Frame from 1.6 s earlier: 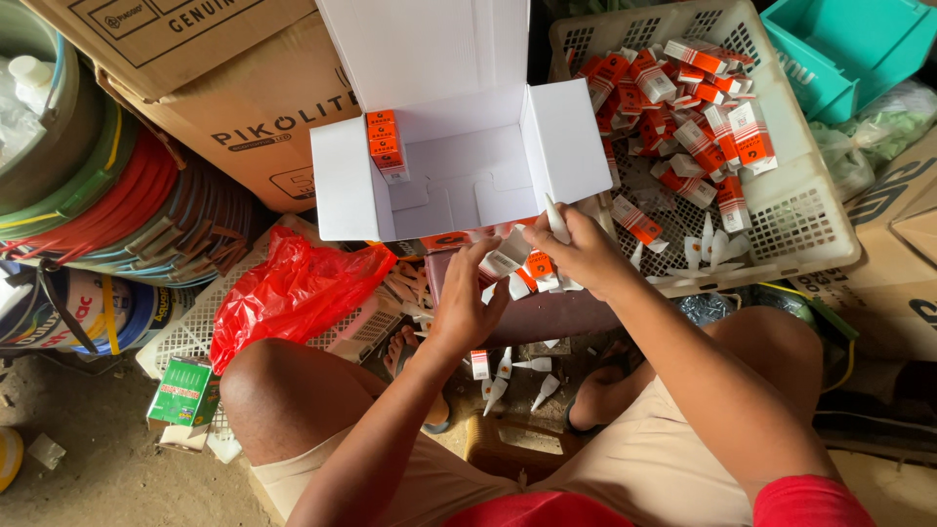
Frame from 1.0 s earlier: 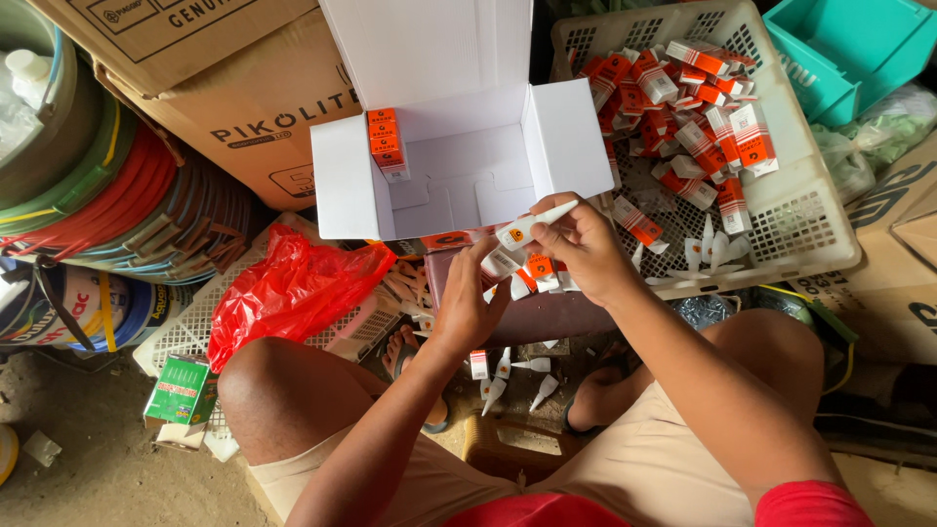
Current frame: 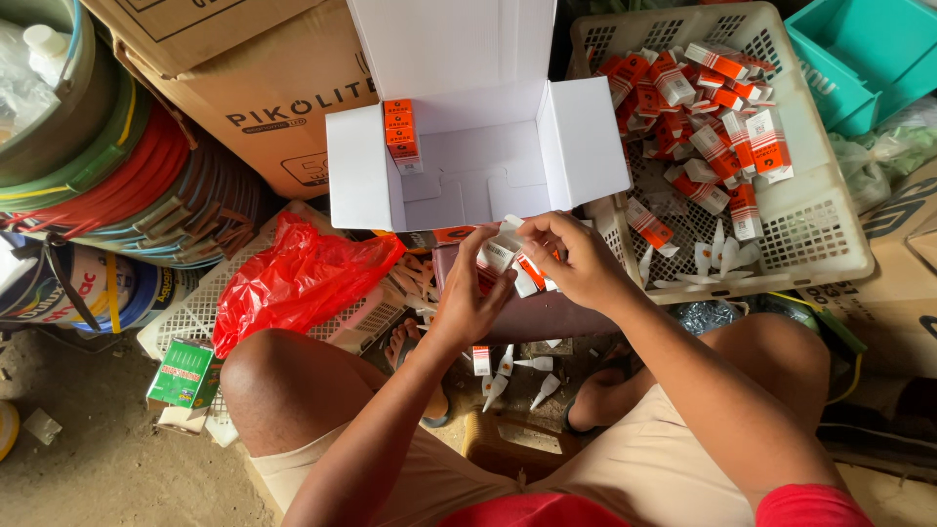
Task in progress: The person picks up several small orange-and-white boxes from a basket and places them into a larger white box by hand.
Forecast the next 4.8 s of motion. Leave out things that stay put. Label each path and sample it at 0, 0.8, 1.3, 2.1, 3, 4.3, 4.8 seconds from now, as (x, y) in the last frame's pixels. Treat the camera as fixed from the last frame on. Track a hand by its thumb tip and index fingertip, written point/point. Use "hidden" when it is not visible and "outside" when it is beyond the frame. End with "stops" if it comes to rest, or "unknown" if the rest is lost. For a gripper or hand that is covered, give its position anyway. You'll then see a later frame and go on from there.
small orange-and-white box: (496, 259) (500, 263) (436, 227) (448, 245) (491, 265) stops
left hand: (515, 280)/(497, 234) (523, 287)/(504, 244) (452, 259)/(424, 221) (429, 240)/(446, 260) (483, 250)/(506, 269) (499, 271)/(506, 264) (499, 275)/(508, 275)
right hand: (528, 251)/(522, 240) (524, 251)/(519, 228) (497, 278)/(497, 278) (467, 278)/(474, 289) (503, 270)/(493, 252) (514, 266)/(494, 244) (513, 274)/(492, 249)

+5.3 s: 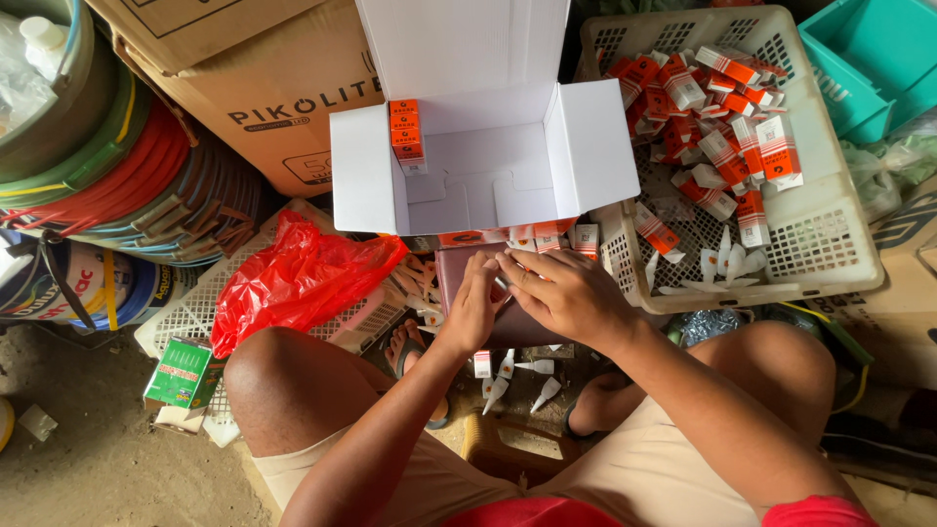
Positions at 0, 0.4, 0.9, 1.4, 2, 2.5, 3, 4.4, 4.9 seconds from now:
small orange-and-white box: (499, 275) (497, 270) (499, 270) (469, 236) (416, 170) (417, 169) (417, 172) (413, 169) (445, 153)
left hand: (495, 271)/(503, 289) (501, 272)/(504, 269) (490, 263)/(498, 270) (442, 256)/(445, 225) (385, 223)/(387, 214) (418, 254)/(396, 228) (497, 453)/(540, 411) (391, 211)/(382, 208) (386, 209)/(378, 200)
right hand: (512, 293)/(497, 267) (512, 292)/(505, 271) (506, 300)/(512, 260) (496, 254)/(499, 231) (426, 173)/(434, 163) (436, 185)/(443, 149) (432, 193)/(442, 177) (424, 196)/(434, 184) (451, 165)/(450, 170)

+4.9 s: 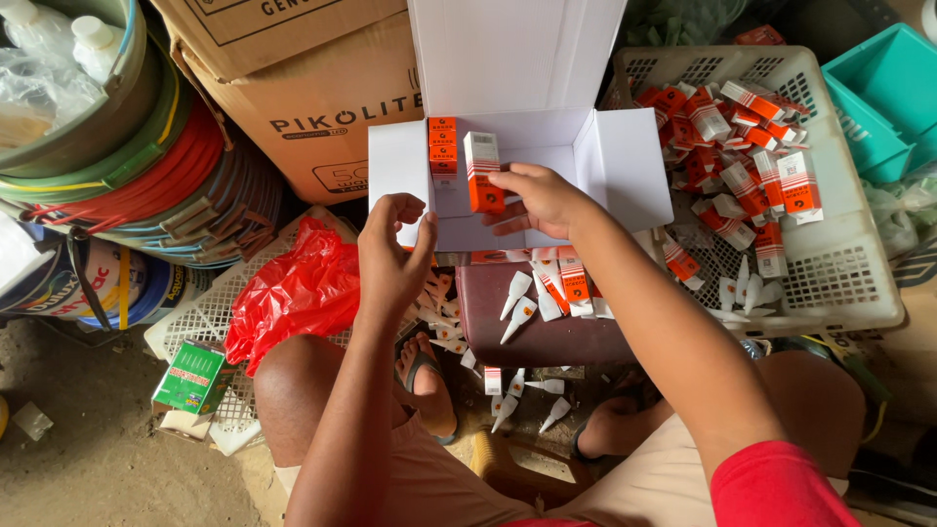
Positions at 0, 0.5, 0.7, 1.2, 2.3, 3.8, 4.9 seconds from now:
small orange-and-white box: (483, 171) (480, 186) (464, 188) (469, 184) (448, 172) (448, 184) (448, 184)
left hand: (430, 225)/(421, 215) (429, 223)/(421, 216) (431, 225)/(422, 219) (431, 224)/(421, 221) (442, 233)/(427, 229) (508, 322)/(502, 313) (531, 332)/(526, 283)
right hand: (490, 183)/(485, 187) (489, 211)/(480, 185) (480, 210)/(478, 187) (498, 198)/(483, 184) (459, 190)/(469, 159) (547, 314)/(545, 316) (573, 327)/(565, 284)

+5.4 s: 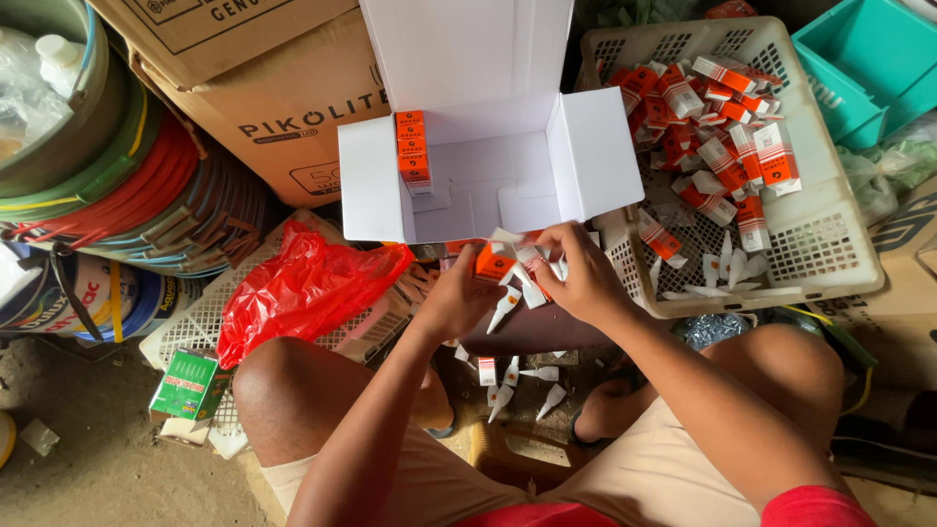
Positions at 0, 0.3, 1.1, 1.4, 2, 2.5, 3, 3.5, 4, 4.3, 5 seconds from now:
small orange-and-white box: (496, 261) (482, 255) (478, 266) (493, 274) (509, 275) (495, 277) (444, 284) (445, 283) (448, 280) (452, 271) (456, 259)
white glue tube: (504, 307) (496, 315) (503, 309) (530, 279) (533, 257) hidden hidden hidden hidden hidden hidden
left hand: (506, 297)/(494, 269) (509, 286)/(499, 274) (476, 240)/(483, 253) (502, 252)/(496, 267) (521, 268)/(505, 268) (473, 252)/(522, 277) (406, 262)/(453, 284) (411, 265)/(454, 283) (417, 263)/(457, 278) (427, 251)/(463, 267) (424, 236)/(464, 254)
right hand: (537, 272)/(542, 248) (516, 322)/(507, 320) (497, 329)/(506, 312) (522, 296)/(515, 290) (512, 278)/(521, 254) (543, 260)/(541, 232) (503, 313)/(495, 304) (504, 299)/(495, 292) (503, 292)/(497, 286) (505, 285)/(501, 278) (510, 284)/(504, 271)

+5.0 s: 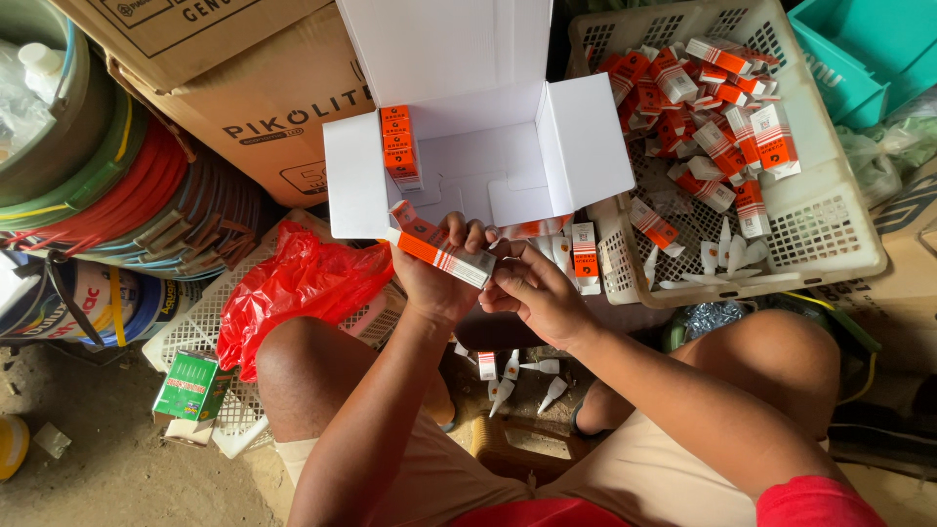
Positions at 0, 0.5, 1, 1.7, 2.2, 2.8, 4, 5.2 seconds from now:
small orange-and-white box: (442, 255) (460, 249) (441, 260) (435, 259) (437, 258) (444, 262) (444, 262) (484, 269)
left hand: (409, 233)/(451, 250) (430, 231)/(472, 243) (430, 254)/(456, 264) (400, 250)/(455, 271) (406, 248)/(459, 258) (413, 253)/(462, 252) (442, 268)/(465, 276) (458, 252)/(493, 248)
right hand: (498, 278)/(492, 265) (504, 267)/(510, 262) (522, 292)/(525, 278) (507, 257)/(502, 256) (507, 251)/(505, 260) (501, 250)/(501, 258) (514, 261)/(513, 265) (509, 268)/(497, 244)

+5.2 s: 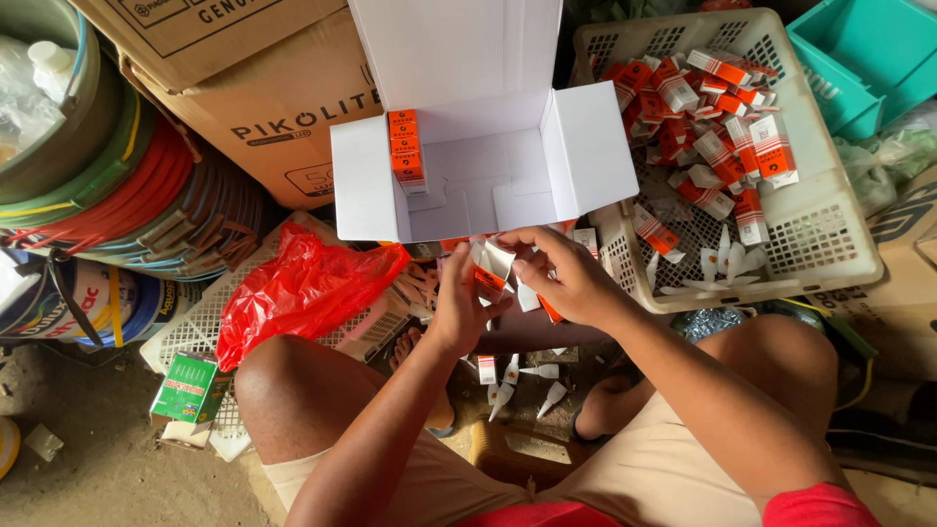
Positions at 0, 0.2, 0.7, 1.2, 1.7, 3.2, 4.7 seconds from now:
small orange-and-white box: (490, 272) (498, 275) (499, 281) (502, 278) (503, 277) (494, 276) (424, 183)
left hand: (465, 255)/(498, 252) (488, 261)/(511, 269) (491, 272)/(510, 283) (511, 294)/(518, 281) (504, 286)/(513, 277) (488, 262)/(505, 256) (389, 223)/(379, 219)
right hand: (517, 271)/(504, 248) (514, 278)/(504, 262) (519, 274)/(492, 262) (517, 270)/(506, 271) (512, 274)/(503, 274) (506, 279)/(484, 257) (435, 202)/(439, 184)

